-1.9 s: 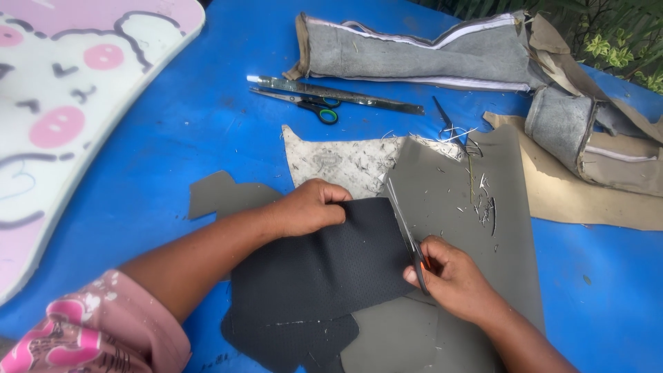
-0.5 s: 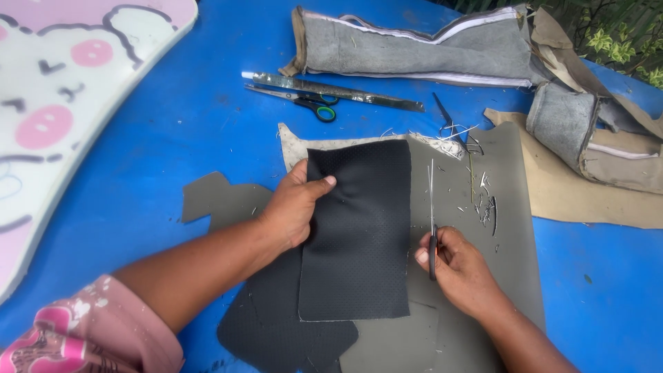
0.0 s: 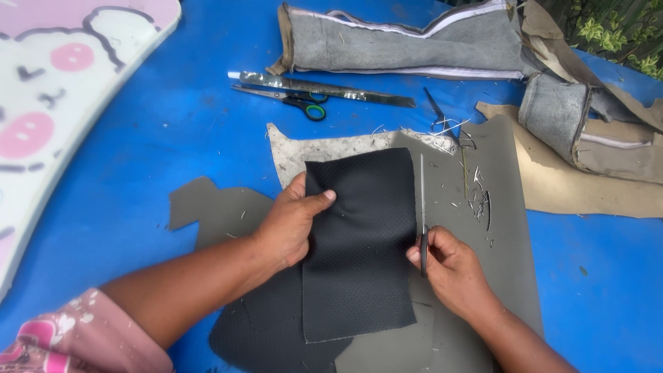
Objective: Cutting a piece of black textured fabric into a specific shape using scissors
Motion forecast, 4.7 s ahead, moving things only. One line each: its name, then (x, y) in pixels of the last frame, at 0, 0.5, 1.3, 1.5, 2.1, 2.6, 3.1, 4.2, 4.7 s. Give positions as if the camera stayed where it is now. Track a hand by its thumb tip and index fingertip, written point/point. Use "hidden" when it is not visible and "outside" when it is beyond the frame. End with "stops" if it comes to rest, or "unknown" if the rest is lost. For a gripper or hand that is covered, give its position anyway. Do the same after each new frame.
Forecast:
black and orange scissors: (424, 226) (428, 227) (430, 225) (428, 225) (421, 241) (415, 237) (422, 229) (420, 244) (415, 241)
long black fabric piece: (359, 245) (362, 249) (334, 227) (330, 206) (344, 315) (344, 290) (325, 282) (344, 188) (353, 208)
left hand: (334, 194)/(332, 168) (338, 199)/(337, 172) (364, 316)/(386, 257) (360, 284)/(371, 255) (379, 297)/(371, 293) (345, 237)/(372, 185) (316, 233)/(331, 202) (296, 178)/(305, 152) (309, 194)/(326, 165)
right hand: (413, 251)/(418, 261) (416, 250)/(422, 260) (416, 240)/(416, 251) (416, 242)/(416, 252) (409, 264)/(403, 265) (408, 266)/(402, 264) (417, 257)/(412, 257) (416, 273)/(417, 273) (413, 267)/(422, 277)

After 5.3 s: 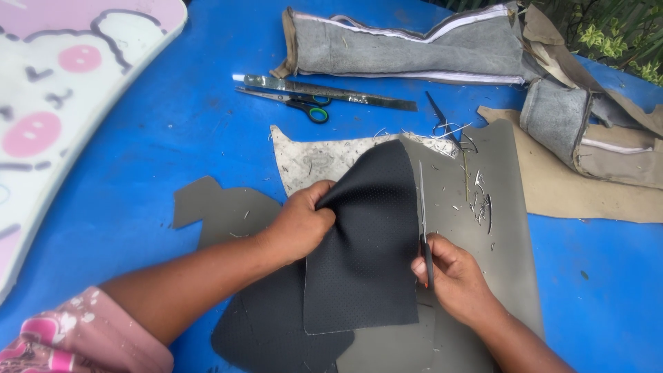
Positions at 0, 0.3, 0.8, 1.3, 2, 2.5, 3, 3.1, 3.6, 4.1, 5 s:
black and orange scissors: (425, 236) (428, 233) (433, 230) (425, 256) (424, 240) (415, 250) (411, 255) (413, 255) (425, 264) (426, 231) (429, 220)
long black fabric piece: (365, 240) (366, 252) (366, 259) (355, 241) (329, 241) (332, 262) (334, 277) (334, 280) (343, 265) (329, 184) (351, 218)
left hand: (325, 216)/(349, 200) (328, 223)/(353, 209) (331, 229)/(356, 217) (348, 202)/(353, 186) (339, 189)/(342, 187) (347, 212)/(348, 213) (353, 231)/(355, 230) (355, 236)/(356, 236) (350, 204)/(358, 207) (288, 145)/(292, 126) (321, 188)/(326, 130)
right hand: (417, 264)/(422, 272) (417, 257)/(425, 269) (420, 259)/(429, 268) (415, 262)/(419, 274) (419, 266)/(429, 273) (409, 277)/(426, 281) (408, 275)/(425, 282) (420, 276)/(430, 282) (422, 260)/(427, 272) (419, 258)/(422, 262) (415, 246)/(418, 239)

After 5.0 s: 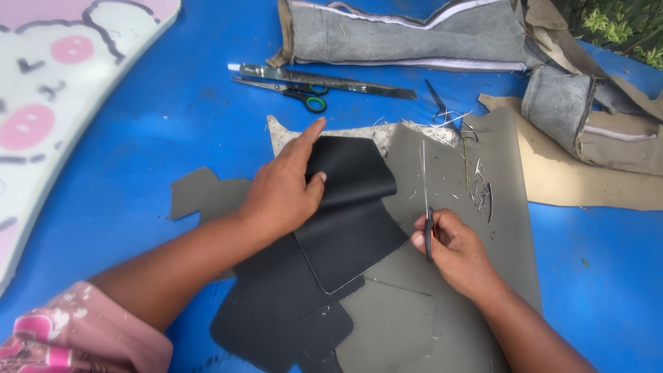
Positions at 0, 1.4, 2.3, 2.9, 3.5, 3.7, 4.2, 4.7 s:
black and orange scissors: (427, 209) (424, 221) (435, 229) (427, 232) (405, 252) stops
long black fabric piece: (347, 207) (336, 219) (342, 210) (335, 229) (331, 257) (330, 253) (339, 264) (341, 285)
left hand: (316, 177)/(321, 118) (357, 283)/(374, 276) (351, 218)/(358, 212) (353, 196)/(347, 194) (363, 225)/(359, 214) (361, 215)/(355, 206) (370, 230)/(338, 226) (374, 256)/(369, 247)
right hand: (413, 236)/(416, 228) (412, 240)/(418, 249) (428, 249)/(431, 261) (426, 258)/(421, 263) (405, 287)/(417, 272) (401, 293)/(419, 277) (400, 287)/(424, 284) (411, 276)/(425, 289)

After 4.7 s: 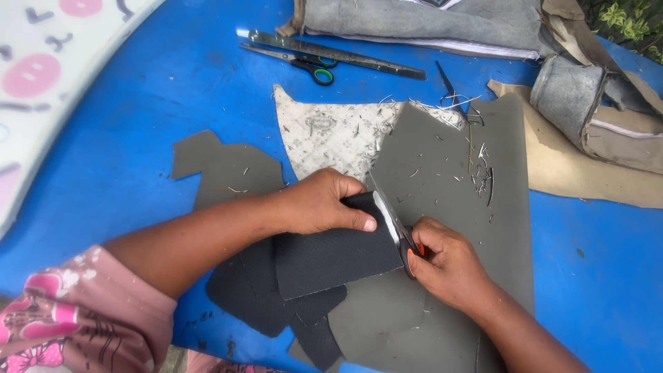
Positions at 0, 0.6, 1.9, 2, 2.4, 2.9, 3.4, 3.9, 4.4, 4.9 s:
black and orange scissors: (400, 230) (424, 211) (429, 228) (432, 228) (427, 228) (413, 235) (411, 233) (407, 235) (406, 229) (499, 175)
long black fabric piece: (337, 254) (340, 255) (347, 229) (347, 230) (345, 235) (343, 247) (344, 249) (343, 259) (348, 273) (406, 195)
left hand: (372, 227)/(367, 219) (371, 245)/(377, 226) (346, 169)/(348, 159) (347, 169)/(349, 160) (351, 179)/(361, 146) (358, 186)/(367, 138) (360, 193)/(372, 141) (363, 204)/(376, 145) (373, 217)/(388, 156) (349, 185)/(360, 138)
right hand: (407, 251)/(419, 263) (413, 233)/(423, 241) (431, 260)/(444, 259) (433, 258)/(446, 256) (427, 261)/(443, 260) (406, 263)/(423, 263) (407, 261)/(422, 266) (404, 263)/(419, 263) (399, 259)/(410, 248) (481, 193)/(493, 187)

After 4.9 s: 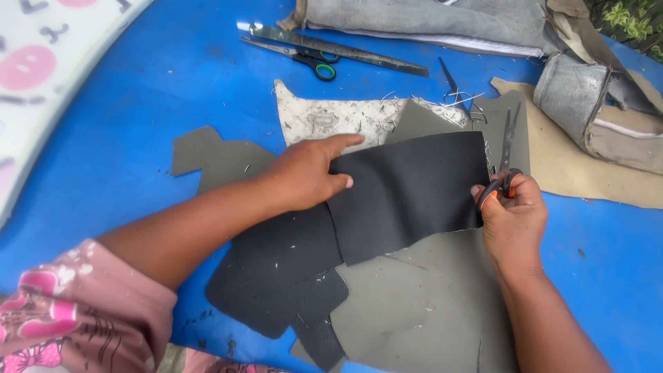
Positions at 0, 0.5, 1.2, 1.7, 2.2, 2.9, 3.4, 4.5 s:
black and orange scissors: (502, 174) (456, 191) (428, 204) (435, 207) (421, 215) (423, 211) (424, 212) (427, 207)
long black fabric piece: (409, 194) (385, 196) (436, 183) stops
small square black fabric piece: (285, 243) (285, 243) (354, 163) (361, 172) (361, 169) (368, 179) (371, 184) (372, 197)
left hand: (351, 183)/(362, 135) (318, 204)/(311, 179) (333, 131)/(351, 116) (341, 149)/(344, 124) (333, 148)/(335, 126) (342, 157)/(345, 135) (346, 162)/(352, 137) (351, 169)/(361, 147)
right hand: (483, 192)/(496, 187) (438, 205)/(458, 200) (414, 228)/(418, 223) (421, 226)/(429, 233) (407, 238)/(417, 239) (408, 231)/(416, 239) (410, 228)/(417, 243) (414, 226)/(416, 238)

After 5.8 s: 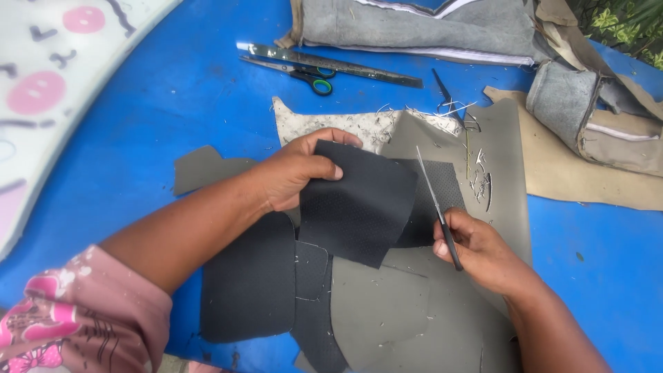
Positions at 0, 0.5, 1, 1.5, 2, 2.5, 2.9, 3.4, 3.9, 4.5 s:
black and orange scissors: (442, 220) (432, 229) (423, 231) (417, 236) (416, 234) (417, 234) (410, 237) (402, 237) (406, 234) (399, 236)
small square black fabric piece: (354, 205) (320, 217) (327, 226) (332, 214) (331, 213) (331, 212) (333, 228) (332, 241) (334, 246) (334, 253)
left hand: (341, 176)/(357, 145) (348, 159)/(349, 157) (354, 196)/(363, 186) (349, 183)/(355, 171) (349, 182)/(354, 169) (348, 182)/(352, 168) (355, 194)/(357, 195) (363, 198)/(370, 203) (365, 203)/(366, 211) (370, 209)/(362, 220)
right hand: (433, 247)/(435, 246) (428, 256)/(427, 252) (422, 263)/(425, 255) (418, 269)/(429, 266) (415, 264)/(436, 266) (413, 265)/(430, 264) (405, 263)/(434, 265) (399, 267)/(421, 269) (403, 265)/(419, 264) (393, 266)/(416, 267)

